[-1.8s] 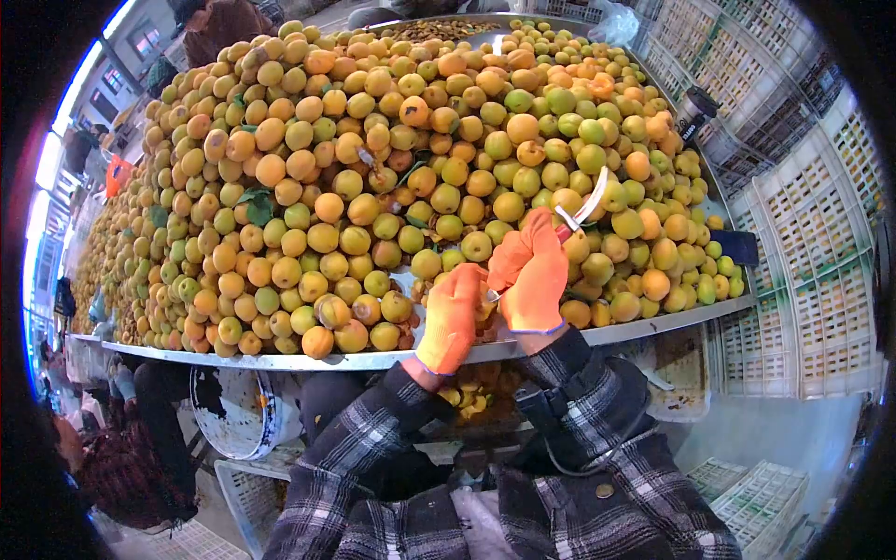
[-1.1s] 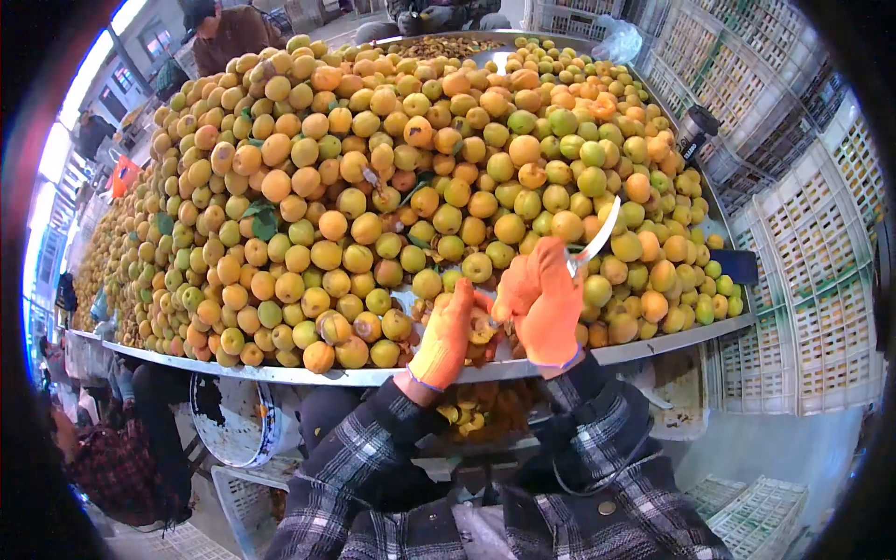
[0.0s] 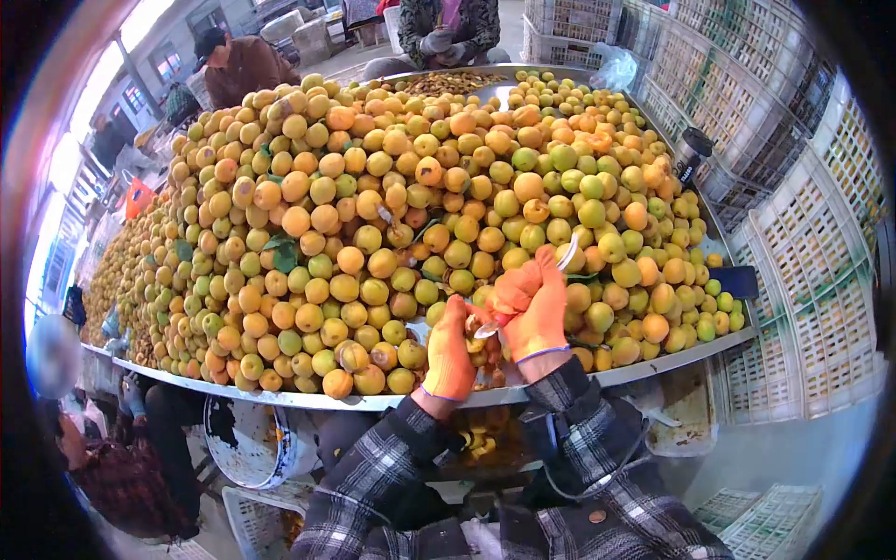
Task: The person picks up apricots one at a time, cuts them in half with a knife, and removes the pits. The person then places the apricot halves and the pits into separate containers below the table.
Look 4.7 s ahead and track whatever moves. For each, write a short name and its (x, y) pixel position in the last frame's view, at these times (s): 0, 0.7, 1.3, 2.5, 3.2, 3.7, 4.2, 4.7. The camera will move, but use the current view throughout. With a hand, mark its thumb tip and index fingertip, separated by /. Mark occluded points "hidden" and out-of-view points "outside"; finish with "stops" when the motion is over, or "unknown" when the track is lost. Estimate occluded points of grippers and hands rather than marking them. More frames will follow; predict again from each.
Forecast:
curved pitting knife: (557, 272) (502, 306) (520, 295) (506, 290) (490, 305) (486, 304) (503, 294) (484, 321)
apricot half: (476, 336) (495, 403) hidden hidden hidden hidden hidden hidden
yellow-green apricot: hidden hidden hidden (433, 287) (466, 310) (459, 306) stops
left hand: (452, 298)/(482, 321) (490, 366)/(514, 400) (471, 404)/(472, 393) (405, 280)/(429, 262) (448, 305)/(469, 286) (461, 303)/(457, 283) (421, 287)/(458, 280) (426, 292)/(455, 279)
right hand: (555, 245)/(544, 289) (502, 318)/(511, 310) (513, 308)/(527, 299) (506, 303)/(503, 305) (490, 312)/(493, 319) (488, 305)/(486, 342) (512, 296)/(503, 334) (483, 330)/(486, 334)

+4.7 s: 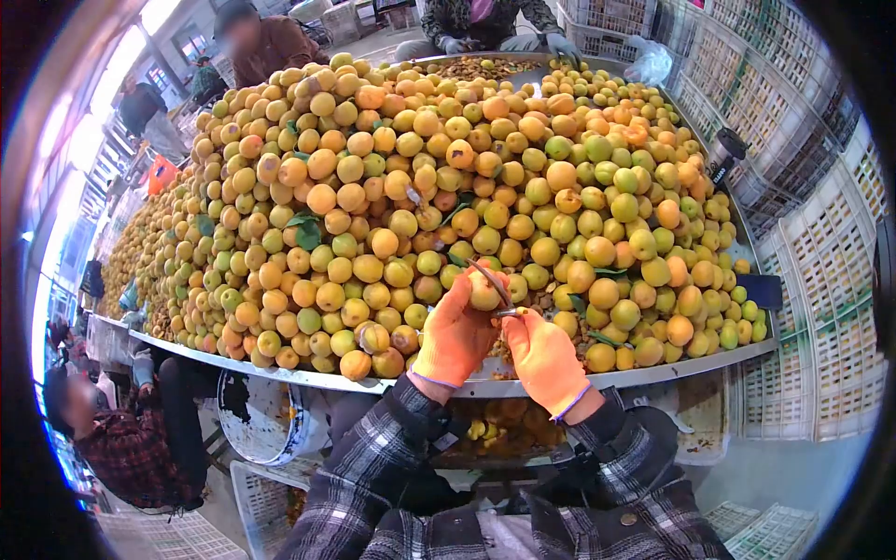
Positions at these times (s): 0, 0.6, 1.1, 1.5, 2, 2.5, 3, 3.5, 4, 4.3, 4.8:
left hand: (452, 277)/(482, 265) (474, 277)/(506, 274) (462, 266)/(494, 258) (486, 284)/(489, 272) (486, 284)/(496, 272) (485, 285)/(489, 275) (482, 282)/(489, 260) (500, 291)/(498, 263) (480, 280)/(492, 279) (502, 293)/(496, 281) (501, 298)/(491, 269)

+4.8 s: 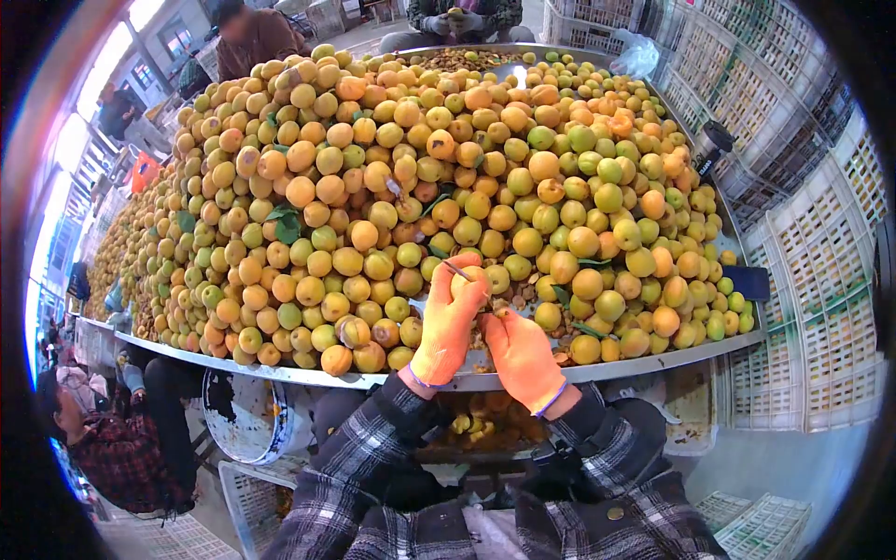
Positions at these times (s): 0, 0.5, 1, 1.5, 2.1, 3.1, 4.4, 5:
curved pitting knife: (491, 309) (497, 313) (496, 302) (513, 289) (507, 295) (497, 302) (537, 277) (493, 310)
yellow-green apricot: (470, 286) (470, 289) (459, 276) (489, 298) (486, 307) (479, 309) (502, 292) (479, 341)
left hand: (482, 289)/(472, 259) (482, 297)/(446, 243) (454, 271)/(455, 258) (480, 291)/(495, 306) (477, 300)/(476, 295) (473, 291)/(478, 303) (486, 408)/(475, 394) (455, 299)/(490, 315)
right hand: (483, 320)/(488, 323) (485, 322)/(491, 330) (489, 307)/(497, 315) (484, 302)/(501, 283) (483, 298)/(493, 304) (486, 298)/(500, 309) (516, 297)/(507, 286) (483, 329)/(480, 311)

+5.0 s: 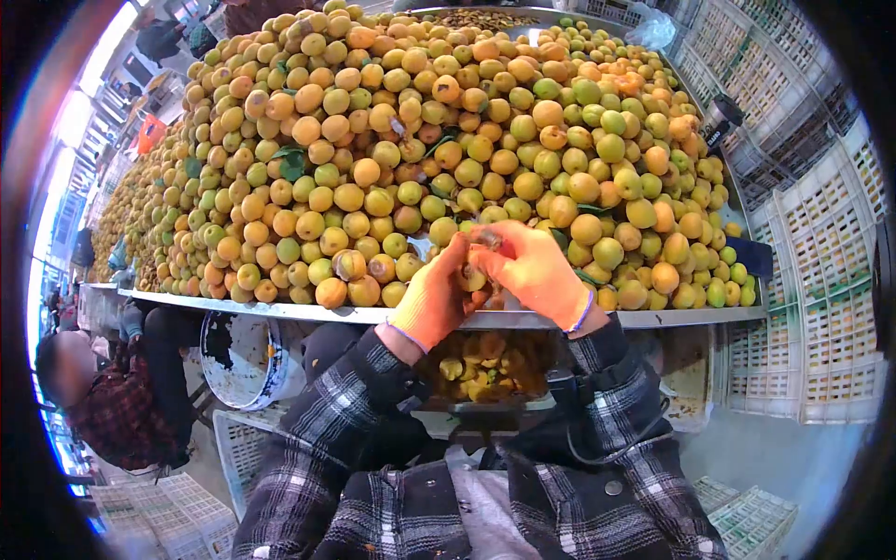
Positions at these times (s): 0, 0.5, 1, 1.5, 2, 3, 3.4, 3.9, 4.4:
curved pitting knife: (487, 238) (586, 201) (553, 206) (560, 197) (589, 187) (463, 282) (529, 221) (544, 212) (575, 226)
yellow-green apricot: (473, 273) (490, 282) (495, 298) (498, 299) (485, 272) (479, 281) (472, 259) (492, 347) hidden
left hand: (450, 229)/(485, 247) (472, 232)/(508, 260) (485, 243)/(513, 276) (491, 246)/(508, 263) (462, 225)/(499, 255) (471, 242)/(490, 247) (460, 234)/(479, 243) (486, 387)/(484, 365) (501, 340)/(508, 323)
right hand: (476, 255)/(475, 240) (560, 184)/(559, 229) (525, 190)/(522, 235) (550, 175)/(545, 225) (583, 166)/(569, 216) (482, 279)/(471, 259) (499, 230)/(505, 231) (529, 225)/(539, 234) (559, 240)/(572, 241)

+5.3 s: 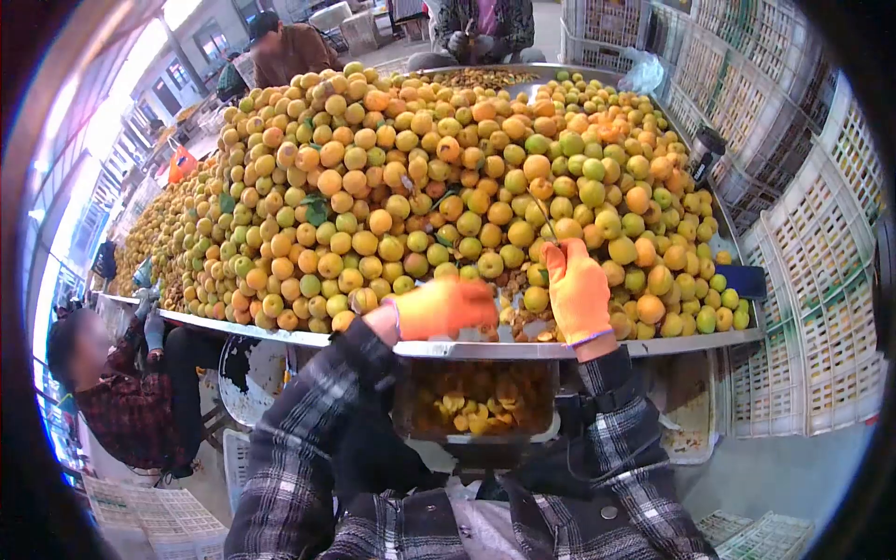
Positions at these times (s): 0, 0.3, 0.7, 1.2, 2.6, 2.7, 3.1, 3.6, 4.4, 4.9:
curved pitting knife: (559, 246) (545, 245) (534, 241) (499, 243) (470, 261) (481, 259) (488, 273) (495, 275) stops
yellow-orange apricot: (451, 207) (448, 209) (444, 212) (476, 255) (471, 258) (469, 256) (471, 258) (475, 256) (468, 265) (475, 260)
left hand: (483, 330)/(481, 316) (454, 215)/(459, 190) (457, 219)/(445, 203) (460, 257)/(483, 248) (451, 249)/(478, 244) (447, 247)/(475, 244) (455, 250)/(476, 244) (464, 242)/(488, 242) (473, 257)/(474, 244) (470, 251)/(486, 257)
right hand: (545, 247)/(558, 251) (532, 250)/(548, 251) (524, 248)/(531, 254) (505, 250)/(494, 268) (482, 256)/(478, 295) (485, 259)/(479, 291) (480, 277)/(488, 289) (483, 280)/(495, 288) stops

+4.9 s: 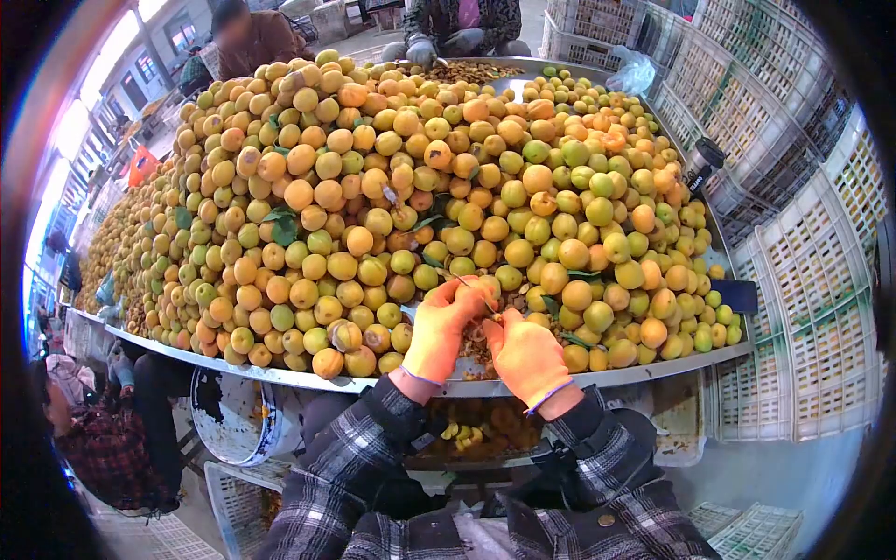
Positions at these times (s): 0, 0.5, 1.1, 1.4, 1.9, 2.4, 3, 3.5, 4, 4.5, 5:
curved pitting knife: (496, 315) (490, 316) (495, 315) (494, 315) (520, 286) (500, 318) (511, 296) (491, 323) (480, 342) (504, 297) (510, 285)
yellow-orange apricot: (479, 294) (472, 295) (471, 293) (475, 292) (498, 302) (479, 326) (483, 314) (483, 318) (483, 322) (483, 326) (484, 310)
left hand: (476, 287)/(490, 288) (488, 299)/(480, 278) (488, 309)/(457, 253) (488, 304)/(469, 269) (486, 294)/(499, 292) (484, 323)/(487, 317) (475, 302)/(477, 301) (471, 306)/(494, 316) (471, 317)/(483, 344) (475, 304)/(494, 324) (496, 307)/(483, 307)
right hand: (488, 323)/(503, 321) (486, 326)/(480, 355) (489, 319)/(485, 347) (491, 318)/(487, 354) (498, 298)/(515, 288) (483, 316)/(497, 313) (488, 304)/(494, 308) (476, 321)/(494, 316) (467, 339)/(486, 335) (486, 305)/(491, 311) (505, 291)/(493, 305)

